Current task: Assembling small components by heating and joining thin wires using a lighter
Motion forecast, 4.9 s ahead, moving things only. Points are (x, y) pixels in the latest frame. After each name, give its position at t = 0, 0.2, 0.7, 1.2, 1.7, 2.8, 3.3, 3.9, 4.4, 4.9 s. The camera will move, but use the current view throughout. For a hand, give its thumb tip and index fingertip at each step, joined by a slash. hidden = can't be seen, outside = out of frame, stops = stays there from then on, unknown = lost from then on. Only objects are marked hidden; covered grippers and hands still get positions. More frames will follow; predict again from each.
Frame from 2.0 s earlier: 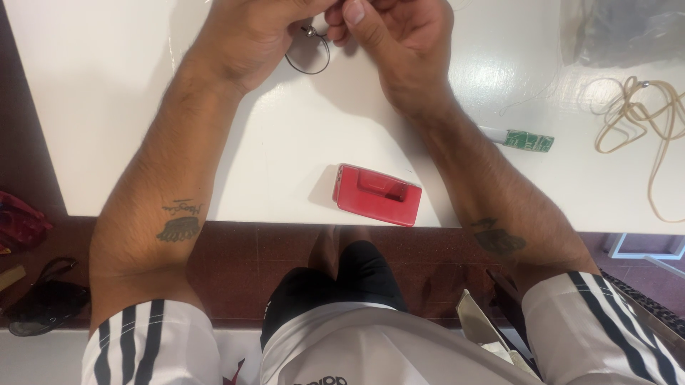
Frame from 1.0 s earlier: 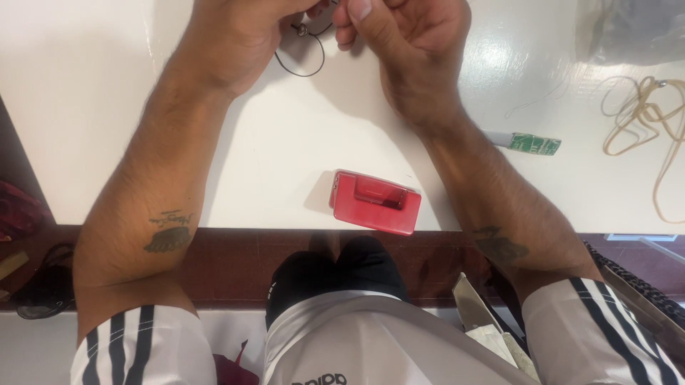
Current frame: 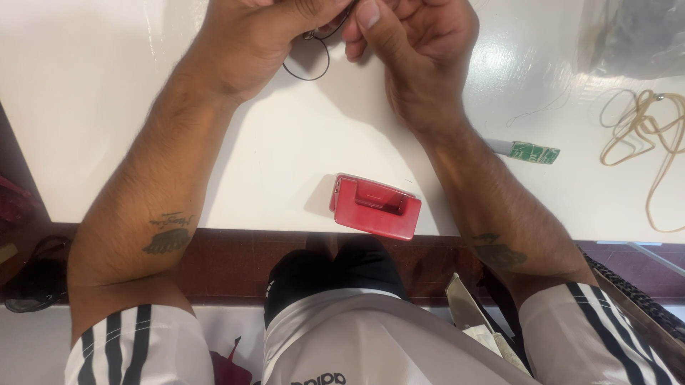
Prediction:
thin black cord with silver bead: (309, 35) (312, 37) (322, 45) (310, 38) (311, 38) (309, 34) (318, 32) (319, 27) (321, 28) (305, 34)
tiny metal bead: hidden hidden hidden hidden hidden hidden outside outside outside (291, 7)
left hand: outside/(348, 35) outside/(350, 35) outside/(359, 32) outside/(304, 21) outside/(307, 20) unknown
right hand: (365, 2)/(367, 13) (364, 4)/(364, 18) (362, 5)/(348, 23) (346, 16)/(349, 4) (347, 17)/(345, 4) (353, 18)/(356, 6) (353, 17)/(358, 3) (356, 14)/outside (356, 13)/outside (357, 8)/outside

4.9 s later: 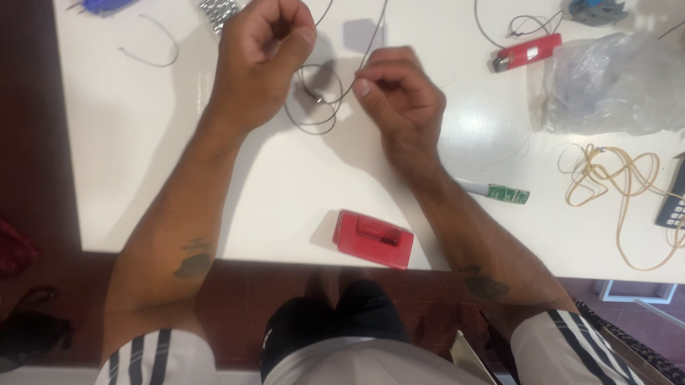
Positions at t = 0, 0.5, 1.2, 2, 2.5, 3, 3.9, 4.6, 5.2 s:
thin black cord with silver bead: (320, 99) (325, 93) (325, 103) (353, 86) (352, 95) (347, 104) stops
tiny metal bead: (311, 84) (276, 102) stops
left hand: (307, 34)/(309, 39) (260, 101)/(267, 95) (307, 96)/(305, 104) (347, 114)/(349, 86) (348, 119)/(347, 100) (346, 116)/(342, 112) (347, 116)/(345, 105) (346, 116)/(344, 106) (348, 126)/(345, 120)
right hand: (358, 83)/(363, 75) (363, 66)/(366, 64) (363, 72)/(369, 67) (363, 110)/(363, 101) (356, 129)/(360, 117) (352, 128)/(356, 121) (346, 132)/(350, 120) (348, 130)/(350, 118) (350, 129)/(356, 121)

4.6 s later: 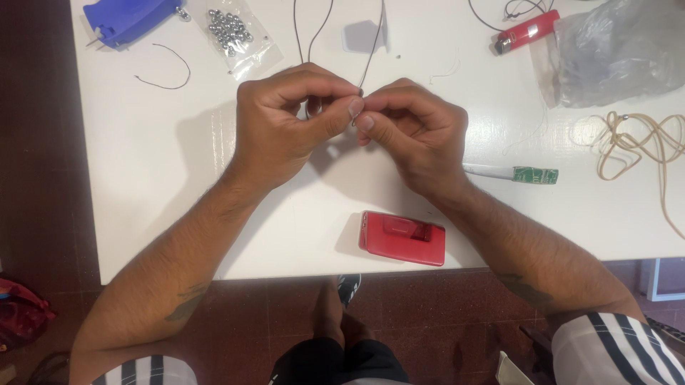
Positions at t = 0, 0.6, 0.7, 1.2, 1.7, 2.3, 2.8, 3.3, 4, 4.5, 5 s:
thin black cord with silver bead: (360, 89) (358, 95) (357, 94) (330, 103) (331, 103) (330, 103) (341, 107) stops
tiny metal bead: hidden hidden hidden (285, 116) (289, 115) (311, 120) (337, 127) (338, 127) stops
left hand: (359, 104)/(355, 94) (362, 114)/(358, 108) (356, 112)/(354, 103) (277, 119)/(283, 112) (273, 116)/(269, 126) (327, 114)/(321, 115) (332, 127)/(335, 121) (334, 128)/(336, 120) (337, 130)/(333, 124) (339, 131)/(335, 125) (342, 138)/(336, 127)
right hand: (362, 120)/(362, 108) (363, 121)/(369, 112) (365, 120)/(370, 111) (367, 117)/(374, 113) (365, 120)/(372, 114) (354, 137)/(357, 131) (350, 147)/(350, 140) stops

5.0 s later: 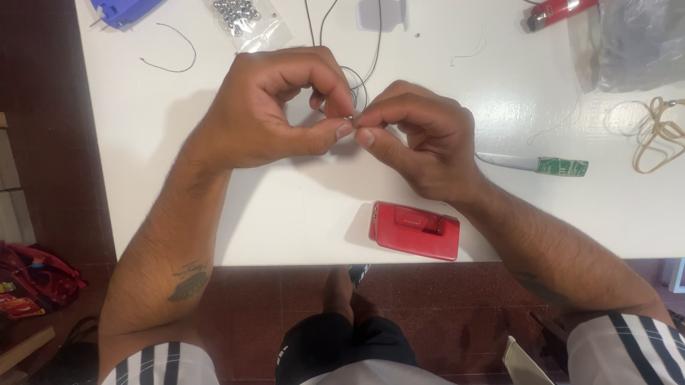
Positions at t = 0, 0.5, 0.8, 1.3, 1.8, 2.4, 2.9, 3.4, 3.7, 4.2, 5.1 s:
left hand: (353, 125)/(347, 113) (352, 124)/(349, 118) (350, 125)/(345, 118) (362, 120)/(355, 112) (367, 120)/(357, 114) (360, 118)/(354, 110) (356, 121)/(350, 110) (351, 112)/(347, 103) (352, 113)/(348, 105) (348, 117)/(346, 113) (330, 113)/(331, 110)
right hand: (361, 133)/(357, 125) (359, 135)/(358, 128) (359, 134)/(359, 129) (374, 121)/(372, 116) (377, 116)/(376, 111) (374, 118)/(375, 110) (370, 121)/(373, 117) (372, 111)/(379, 107) (372, 111)/(378, 107) (374, 113)/(377, 106) (376, 115)/(375, 112)

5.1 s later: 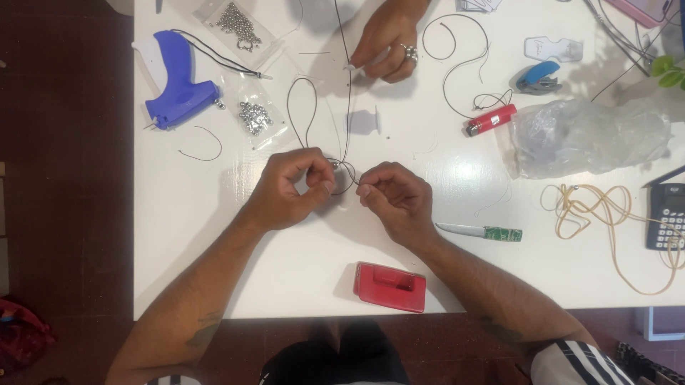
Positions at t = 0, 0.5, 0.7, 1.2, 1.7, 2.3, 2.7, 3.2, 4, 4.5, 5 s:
thin black cord with silver bead: (340, 163) (365, 120) (365, 115) (357, 102) (349, 82) (350, 72) (346, 70) (342, 70) (362, 65) (374, 62) (367, 58)
left hand: (329, 186)/(329, 184) (309, 161)/(306, 167) (312, 161)/(308, 169) (315, 161)/(311, 168) (320, 159)/(314, 167) (322, 158)/(319, 166) (321, 160)/(321, 168) (323, 162)/(323, 168) (302, 172)/(300, 175) unknown
right hand: (363, 187)/(362, 186) (364, 188)/(364, 187) (363, 188)/(363, 186) (365, 186)/(365, 184) (367, 183)/(366, 180) (369, 181)/(369, 178) (367, 181)/(368, 178) (368, 181)/(368, 178) (352, 173)/(347, 165) (367, 171)/(363, 164) (367, 166)/(361, 156)

